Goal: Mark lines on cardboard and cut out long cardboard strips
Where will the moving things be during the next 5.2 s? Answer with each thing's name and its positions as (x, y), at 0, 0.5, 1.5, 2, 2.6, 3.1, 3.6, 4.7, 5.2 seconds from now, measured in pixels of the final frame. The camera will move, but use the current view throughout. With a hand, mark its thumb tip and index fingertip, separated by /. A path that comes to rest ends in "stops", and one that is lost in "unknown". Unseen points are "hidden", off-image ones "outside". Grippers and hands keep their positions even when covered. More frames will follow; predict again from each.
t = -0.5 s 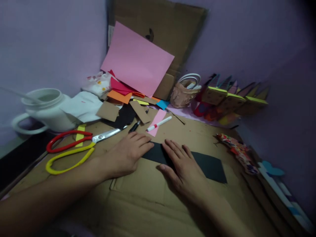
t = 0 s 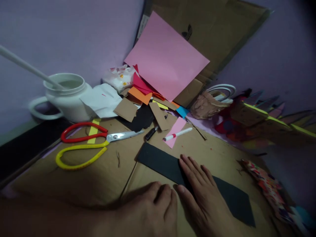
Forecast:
left hand: (174, 221)/(175, 206) (171, 213)/(175, 202) (167, 191)/(171, 178) (168, 196)/(167, 178) (173, 198)/(168, 176) (179, 211)/(171, 178) (175, 213)/(170, 178) (143, 159)/(157, 162) (144, 157)/(155, 162)
right hand: (178, 184)/(177, 159) (184, 187)/(178, 167) (185, 188)/(179, 174) (193, 191)/(192, 180) (207, 204)/(214, 175) unknown

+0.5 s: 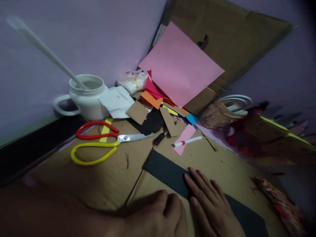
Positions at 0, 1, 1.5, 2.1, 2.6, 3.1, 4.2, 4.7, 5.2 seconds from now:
left hand: (179, 224)/(182, 213) (174, 200)/(178, 187) (175, 205)/(174, 186) (181, 209)/(175, 184) (187, 224)/(179, 187) (181, 225)/(177, 187) (152, 163)/(165, 168) (152, 161)/(163, 168) (154, 162)/(163, 170)
right hand: (193, 199)/(188, 176) (192, 200)/(186, 183) (202, 204)/(201, 192) (218, 222)/(226, 190) unknown

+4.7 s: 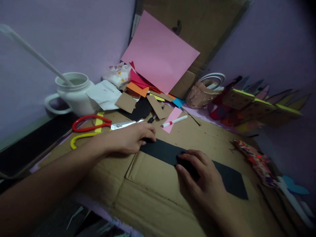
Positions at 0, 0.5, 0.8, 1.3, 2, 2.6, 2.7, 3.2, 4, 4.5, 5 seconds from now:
left hand: (145, 141)/(155, 145) (146, 141)/(154, 147) (152, 148)/(153, 145) (152, 148)/(155, 145) (162, 145)/(164, 150) (169, 151)/(176, 154) (169, 152)/(175, 154) (182, 150)/(172, 154) (189, 162)/(200, 166) (187, 159)/(210, 168) (181, 162)/(209, 173)
right hand: (179, 166)/(178, 159) (178, 165)/(178, 158) (179, 165)/(179, 158) (173, 172)/(158, 158) (166, 172)/(156, 156) (184, 187)/(191, 159) (187, 187)/(197, 161) (189, 188)/(200, 165) (191, 190)/(208, 166) (199, 189)/(214, 169) (203, 188)/(219, 172)

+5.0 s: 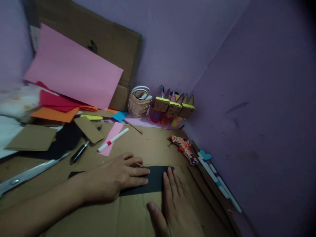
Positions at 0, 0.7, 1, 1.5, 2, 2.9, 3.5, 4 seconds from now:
black pen: (81, 151) (81, 151) (81, 151) (62, 137) (155, 192) (154, 172) (149, 177) (148, 177)
left hand: (122, 186)/(148, 183) (125, 189)/(145, 185) (129, 190)/(144, 189) (126, 187)/(145, 188) (127, 183)/(148, 186) (126, 178)/(149, 178) unknown
right hand: (150, 200)/(161, 174) (117, 134)/(120, 140) (92, 147)/(86, 147) (72, 143)/(64, 142) (167, 178)/(156, 182) (142, 202)/(149, 187) (140, 188)/(143, 178) (139, 188)/(142, 180)

